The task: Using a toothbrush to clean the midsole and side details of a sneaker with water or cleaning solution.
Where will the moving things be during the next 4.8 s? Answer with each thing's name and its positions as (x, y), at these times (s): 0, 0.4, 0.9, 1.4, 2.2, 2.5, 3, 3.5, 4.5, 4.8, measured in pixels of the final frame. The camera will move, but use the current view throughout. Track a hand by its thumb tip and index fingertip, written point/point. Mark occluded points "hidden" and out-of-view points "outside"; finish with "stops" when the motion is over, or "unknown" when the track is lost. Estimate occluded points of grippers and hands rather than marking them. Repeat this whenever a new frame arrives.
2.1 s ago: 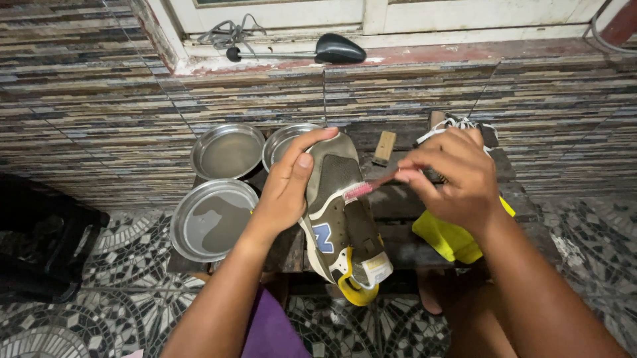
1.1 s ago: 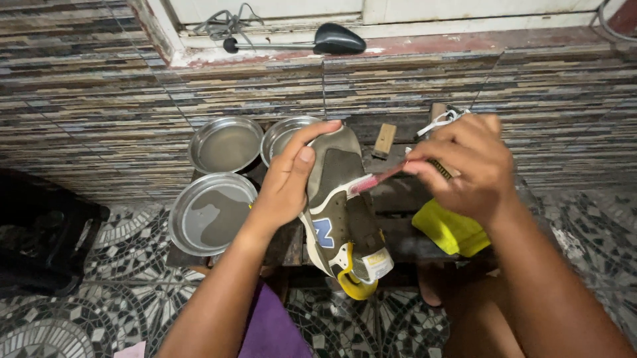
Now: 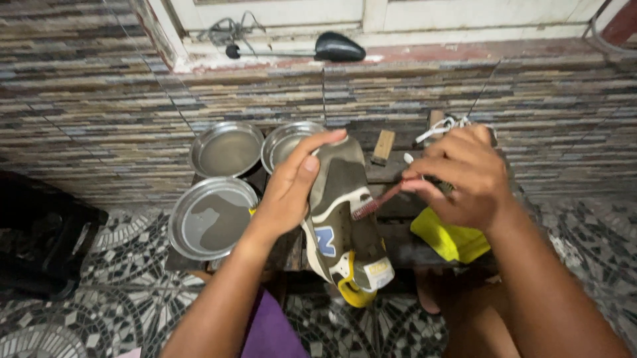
olive and yellow sneaker with blue N: (343, 217) (327, 226) (288, 224) (280, 214) (288, 212) (290, 211) (294, 209) (314, 204) (345, 207) (346, 209)
red toothbrush: (408, 183) (416, 166) (344, 157) (322, 155) (322, 155) (329, 158) (334, 155) (378, 117) (416, 146) (412, 145)
left hand: (311, 152)/(339, 128) (289, 188)/(300, 159) (249, 224)/(252, 167) (234, 199)/(244, 151) (244, 184)/(252, 145) (228, 169)/(254, 141) (235, 165)/(260, 129) (269, 157)/(283, 126) (327, 147)/(354, 128) (332, 149)/(359, 130)
right hand: (403, 181)/(410, 176) (421, 159)/(422, 160) (345, 156)/(355, 157) (322, 156)/(327, 151) (328, 160)/(332, 164) (333, 163)/(340, 178) (336, 157)/(342, 168) (393, 138)/(384, 133) (418, 140)/(436, 124) (410, 140)/(427, 121)

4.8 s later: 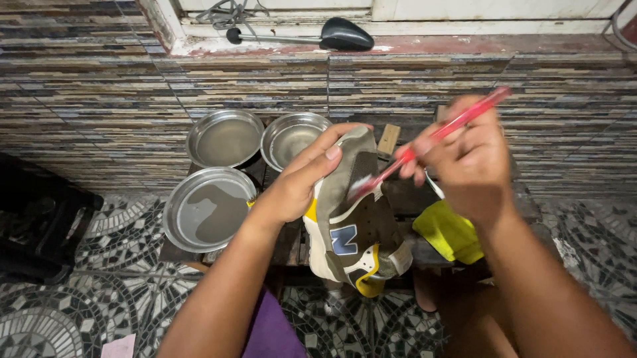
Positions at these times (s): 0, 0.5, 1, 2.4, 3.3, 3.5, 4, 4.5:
red toothbrush: (423, 146) (443, 133) (410, 168) (407, 171) (404, 171) (409, 166) (424, 160) (423, 159)
right hand: (421, 140)/(441, 121) (443, 124)/(474, 108) (395, 172)/(424, 149) (388, 178)/(418, 159) (389, 184)/(412, 161) (390, 172)/(416, 158) (416, 157)/(447, 141) (419, 152)/(444, 138)

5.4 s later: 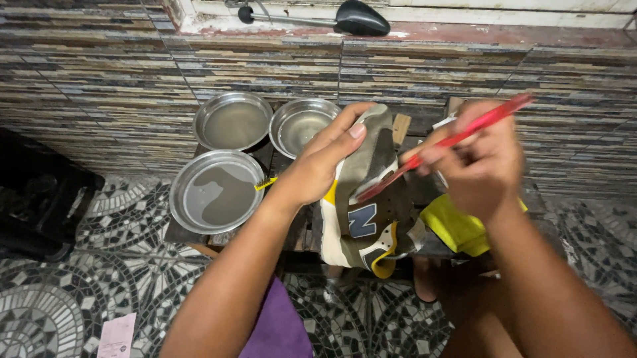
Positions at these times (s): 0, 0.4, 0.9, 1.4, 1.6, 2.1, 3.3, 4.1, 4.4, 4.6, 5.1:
red toothbrush: (436, 150) (425, 159) (441, 145) (444, 146) (413, 160) (436, 149) (441, 157) (443, 149) (449, 146) (427, 159) (420, 162)
right hand: (427, 149)/(458, 131) (409, 159)/(443, 145) (429, 145)/(460, 127) (434, 146)/(462, 126) (400, 166)/(426, 146) (423, 152)/(451, 131) (422, 162)/(461, 140) (430, 146)/(468, 131) (438, 142)/(475, 129) (411, 162)/(444, 145) (404, 165)/(434, 152)

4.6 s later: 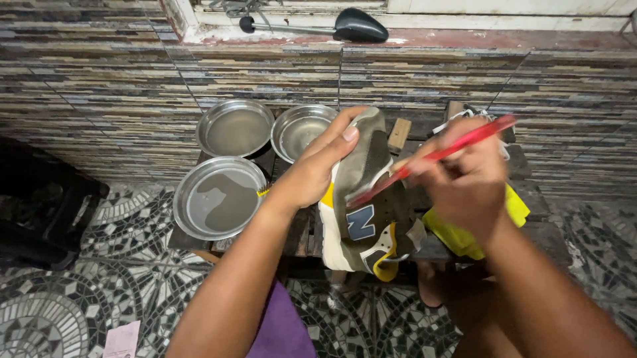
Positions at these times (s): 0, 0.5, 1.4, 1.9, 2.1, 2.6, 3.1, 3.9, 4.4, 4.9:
red toothbrush: (426, 161) (419, 164) (431, 153) (449, 139) (417, 161) (434, 150) (458, 130) (418, 142) (421, 135) (405, 146)
left hand: (354, 131)/(374, 113) (349, 128)/(370, 111) (355, 128)/(376, 110) (355, 129)/(375, 111) (359, 129)/(381, 113) (357, 128)/(377, 110) (360, 134)/(384, 117) (341, 134)/(369, 110) (334, 132)/(359, 111) (340, 133)/(366, 110)
right hand: (410, 164)/(442, 146) (403, 167)/(433, 153) (426, 155)/(448, 144) (443, 135)/(469, 118) (399, 168)/(428, 147) (425, 146)/(451, 129) (459, 119)/(487, 106) (427, 129)/(442, 115) (429, 123)/(435, 115) (416, 131)/(427, 119)

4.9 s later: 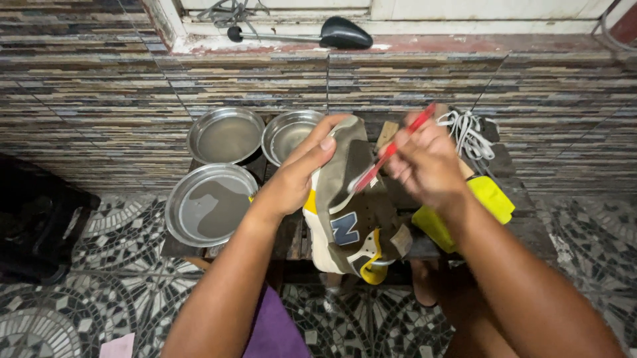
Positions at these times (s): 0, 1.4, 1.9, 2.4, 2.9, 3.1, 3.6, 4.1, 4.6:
red toothbrush: (392, 149) (430, 132) (436, 130) (415, 146) (430, 127) (445, 112) (439, 124) (424, 138) (420, 135)
left hand: (326, 139)/(351, 116) (342, 137)/(365, 118) (342, 137)/(366, 119) (343, 140)/(368, 119) (359, 144)/(384, 127) (356, 142)/(380, 123) (351, 144)/(375, 126) (340, 145)/(366, 122) (341, 146)/(367, 122)
right hand: (402, 134)/(412, 123) (427, 124)/(454, 109) (432, 117)/(458, 106) (412, 138)/(436, 121) (419, 121)/(433, 123) (442, 99)/(470, 84) (441, 109)/(454, 109) (426, 127)/(453, 113) (428, 120)/(439, 117)

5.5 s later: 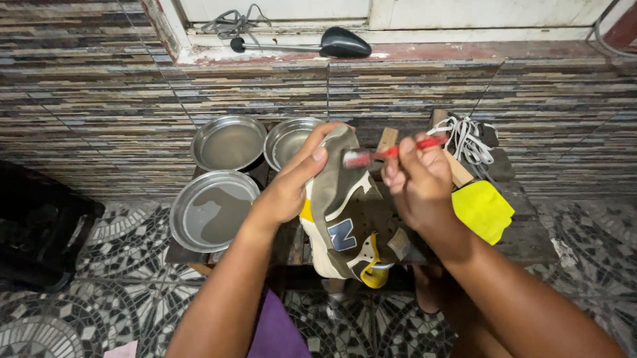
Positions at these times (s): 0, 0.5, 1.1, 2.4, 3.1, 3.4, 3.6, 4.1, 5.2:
red toothbrush: (397, 150) (401, 144) (395, 152) (396, 144) (392, 162) (389, 166) (407, 150) (408, 148) (402, 164)
left hand: (316, 150)/(340, 125) (319, 154)/(344, 128) (313, 150)/(337, 126) (329, 154)/(353, 128) (323, 153)/(351, 128) (324, 153)/(353, 127) (320, 153)/(346, 127) (324, 156)/(353, 129) (329, 155)/(359, 128)
right hand: (406, 145)/(414, 142) (414, 136)/(421, 132) (407, 149)/(411, 149) (407, 133)/(412, 132) (395, 151)/(413, 137) (392, 155)/(408, 142) (415, 140)/(431, 127) (419, 136)/(434, 125) (401, 157)/(424, 142)

